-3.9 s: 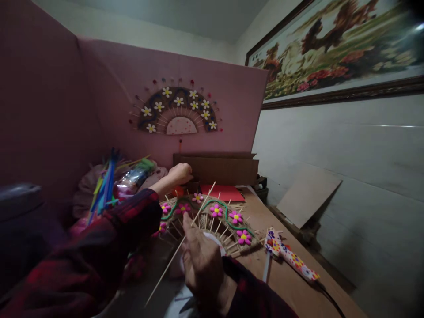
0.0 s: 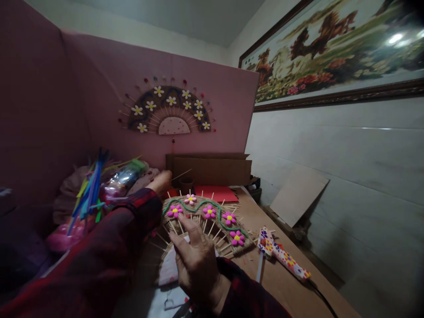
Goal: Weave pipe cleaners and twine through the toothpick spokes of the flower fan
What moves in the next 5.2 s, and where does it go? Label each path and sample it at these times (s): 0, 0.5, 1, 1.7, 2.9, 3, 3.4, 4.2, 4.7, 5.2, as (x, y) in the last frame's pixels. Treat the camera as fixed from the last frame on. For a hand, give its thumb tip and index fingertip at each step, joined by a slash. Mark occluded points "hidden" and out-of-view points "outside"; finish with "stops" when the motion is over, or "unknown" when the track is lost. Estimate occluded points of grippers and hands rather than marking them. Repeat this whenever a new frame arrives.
bunch of blue and green pipe cleaners: (93, 185) (93, 185) (93, 185) (90, 197) (105, 183) (107, 182) (102, 206) (91, 201) stops
yellow pipe cleaner: (81, 192) (81, 192) (81, 192) (81, 192) (115, 146) (117, 142) (109, 156) (76, 209) stops
right hand: (181, 251)/(170, 234) (179, 251)/(169, 234) (181, 248)/(169, 235) (179, 244)/(176, 248) stops

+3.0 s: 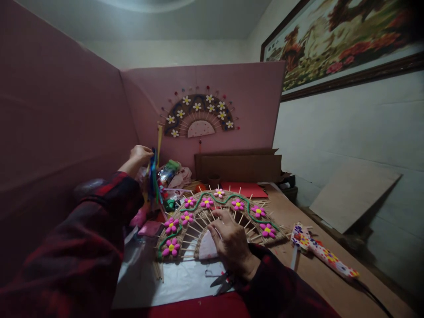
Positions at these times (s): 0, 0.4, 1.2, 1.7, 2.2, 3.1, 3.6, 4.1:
bunch of blue and green pipe cleaners: (154, 177) (155, 194) (152, 188) stops
yellow pipe cleaner: (159, 146) (155, 157) (143, 193) stops
light blue pipe cleaner: hidden hidden hidden hidden hidden (146, 227) (142, 226) (183, 209)
left hand: (155, 155)/(151, 153) (169, 172)/(167, 171) (139, 240)/(141, 245) (139, 241)/(145, 241) (137, 236)/(143, 236) (124, 225)/(130, 212) (116, 224)/(121, 207) (170, 206)/(175, 211)

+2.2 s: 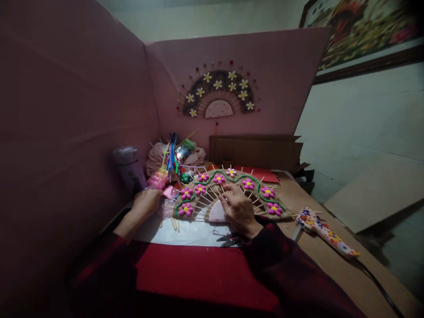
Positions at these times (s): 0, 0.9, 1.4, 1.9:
light blue pipe cleaner: hidden (165, 190) (162, 188) (198, 178)
left hand: (157, 196)/(161, 198) (148, 185)/(153, 177) (143, 182)/(146, 170) (187, 173)/(190, 179)

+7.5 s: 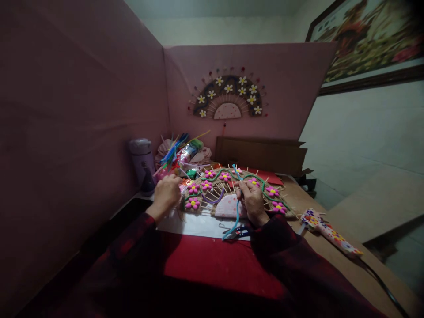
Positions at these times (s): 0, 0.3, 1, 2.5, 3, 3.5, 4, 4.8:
light blue pipe cleaner: (238, 207) (238, 207) (239, 206) (234, 204) (231, 204) stops
small clear bag of pale pink beads: (175, 208) (175, 208) (170, 201) (223, 187) (219, 189) (219, 191) (220, 192) (219, 195)
left hand: (178, 189)/(184, 184) (169, 200)/(176, 194) (160, 201)/(167, 199) (216, 184)/(216, 189) (217, 188)/(214, 192) (217, 188)/(214, 195) (219, 191)/(218, 193) (220, 195)/(214, 194)
right hand: (240, 180)/(236, 186) (240, 180)/(236, 186) (240, 180)/(236, 186) (229, 186)/(235, 191) (228, 188)/(231, 192) (228, 188)/(229, 193) (225, 191)/(226, 192) (223, 195)/(221, 194)

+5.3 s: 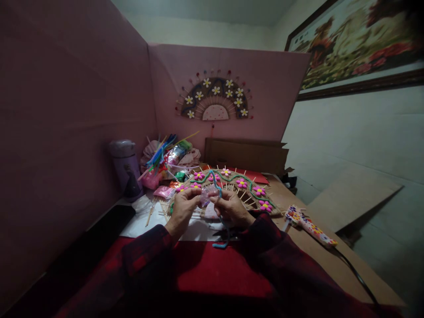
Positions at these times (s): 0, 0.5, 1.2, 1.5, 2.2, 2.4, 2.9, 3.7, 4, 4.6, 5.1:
stick fan with pink flowers: (220, 190) (220, 190) (220, 190) (220, 190) (220, 192) (219, 192) (203, 193) stops
small clear bag of pale pink beads: (207, 197) (211, 197) (210, 192) (216, 185) (219, 183) (220, 183) (218, 183) (215, 186) (215, 186) (215, 187) (207, 200)
short purple pipe cleaner: hidden hidden hidden (208, 201) (208, 201) (208, 201) hidden hidden hidden hidden (198, 198)
left hand: (208, 195)/(206, 194) (213, 201)/(211, 201) (202, 190)/(197, 193) (167, 182)/(168, 180) (175, 194)/(174, 191) (173, 193)/(173, 189) (155, 195)/(156, 193) (210, 213)/(208, 203) (187, 193)/(189, 192) (187, 193)/(186, 199) (206, 194)/(202, 202)
right hand: (211, 198)/(209, 197) (209, 200)/(213, 204) (217, 190)/(221, 195) (223, 185)/(226, 192) (225, 183)/(228, 190) (225, 183)/(227, 189) (222, 185)/(226, 191) (220, 187)/(223, 192) (220, 187)/(224, 192) (220, 187)/(223, 192) (210, 195)/(211, 203)

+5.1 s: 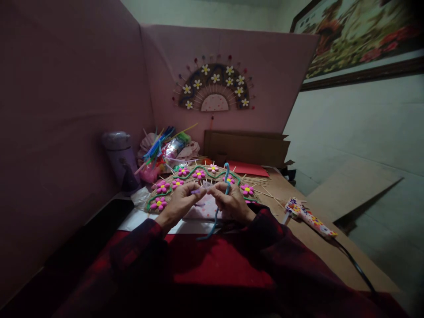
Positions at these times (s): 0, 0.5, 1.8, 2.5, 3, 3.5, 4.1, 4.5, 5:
light blue pipe cleaner: (219, 206) (218, 206) (218, 208) (216, 210) (212, 209) (217, 210) (213, 210) (210, 210) (215, 206)
small clear bag of pale pink beads: (206, 193) (205, 196) (206, 202) (205, 202) (200, 194) (210, 200) (205, 204) (205, 205) (212, 195)
short purple pipe cleaner: (197, 192) (193, 188) (200, 195) (194, 196) (186, 188) (194, 187) (201, 190) (201, 190) (203, 202)
left hand: (205, 187)/(201, 196) (203, 187)/(197, 195) (203, 193)/(206, 192) (206, 193)/(202, 196) (205, 189)/(202, 193) (210, 192)/(206, 194) (204, 191)/(197, 195) (204, 190)/(198, 190) (206, 200)/(208, 196)

